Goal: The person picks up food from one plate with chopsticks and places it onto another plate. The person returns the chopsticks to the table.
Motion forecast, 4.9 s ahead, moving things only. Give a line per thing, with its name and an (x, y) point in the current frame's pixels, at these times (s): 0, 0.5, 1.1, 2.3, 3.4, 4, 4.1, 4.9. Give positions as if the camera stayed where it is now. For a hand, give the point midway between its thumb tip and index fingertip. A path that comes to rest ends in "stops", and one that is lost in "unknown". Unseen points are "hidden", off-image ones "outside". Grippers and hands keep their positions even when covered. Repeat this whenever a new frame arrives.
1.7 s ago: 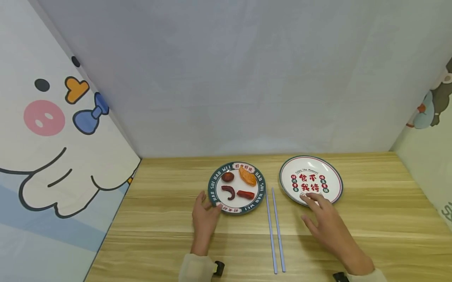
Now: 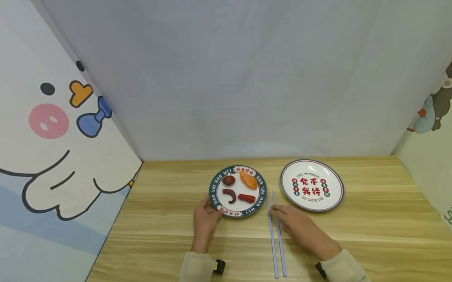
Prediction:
pair of light blue chopsticks: (277, 236) (276, 237) (275, 238) (273, 235) (288, 203) (310, 211) (311, 214) (308, 208)
right hand: (270, 212) (266, 215) (266, 222) (270, 226) (271, 207) (274, 203) (273, 202) (275, 196)

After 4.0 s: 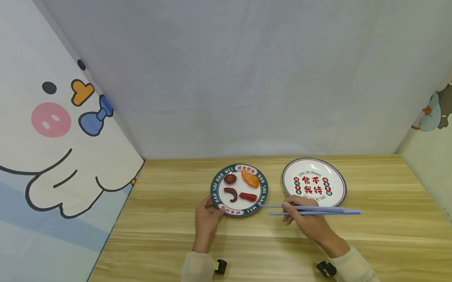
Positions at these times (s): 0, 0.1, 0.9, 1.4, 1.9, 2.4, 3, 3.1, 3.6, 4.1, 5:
pair of light blue chopsticks: (312, 210) (313, 213) (310, 207) (304, 206) (302, 205) (298, 204) (294, 202) (294, 201) (291, 200) stops
right hand: (276, 202) (275, 201) (276, 195) (271, 195) (269, 192) (266, 192) stops

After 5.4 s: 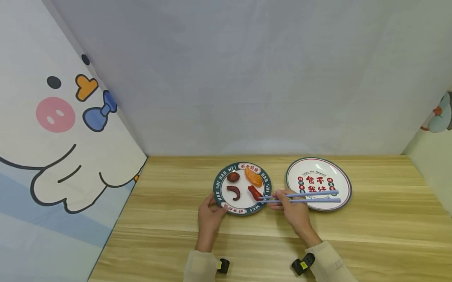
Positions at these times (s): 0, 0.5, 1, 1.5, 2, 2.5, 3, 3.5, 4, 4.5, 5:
pair of light blue chopsticks: (299, 197) (302, 198) (308, 198) (315, 198) (326, 197) (335, 196) (344, 197) (355, 197) (368, 195) (377, 196) (381, 197)
red strip of meat: (255, 193) (256, 192) (259, 191) (265, 188) (275, 184) (284, 181) (291, 180) (300, 177) (312, 174) (322, 173) (328, 174)
right hand: (270, 189) (273, 190) (277, 188) (283, 186) (292, 184) (301, 182) (309, 181) (319, 179) (330, 177) (337, 176) (343, 176)

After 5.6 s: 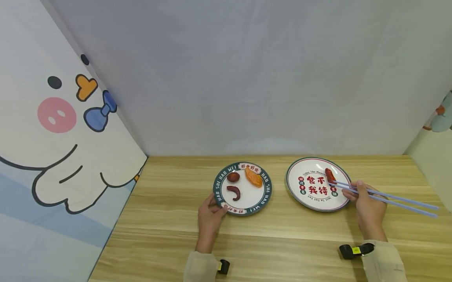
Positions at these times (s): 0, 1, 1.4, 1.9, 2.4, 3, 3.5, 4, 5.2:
pair of light blue chopsticks: (383, 197) (391, 202) (390, 199) (382, 198) (371, 197) (361, 198) (352, 197) (342, 198) (320, 199)
right hand: (345, 177) (352, 178) (348, 175) (342, 175) (331, 176) (323, 176) (317, 177) (308, 179) (289, 182)

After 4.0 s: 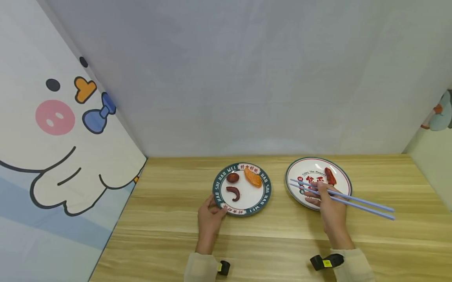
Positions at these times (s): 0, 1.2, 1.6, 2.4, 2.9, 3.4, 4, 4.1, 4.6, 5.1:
pair of light blue chopsticks: (341, 197) (320, 199) (315, 198) (301, 198) (301, 197) (299, 197) (296, 198) (295, 197) (292, 196) (291, 195)
right hand: (307, 178) (288, 182) (284, 182) (275, 182) (274, 181) (274, 181) (270, 180) stops

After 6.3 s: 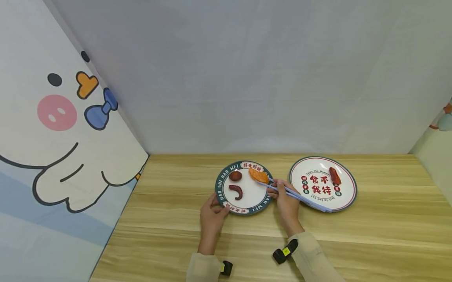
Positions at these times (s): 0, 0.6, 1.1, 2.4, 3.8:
pair of light blue chopsticks: (296, 195) (294, 195) (294, 195) (298, 197) (306, 196)
right hand: (271, 177) (271, 177) (271, 178) (275, 180) (283, 178)

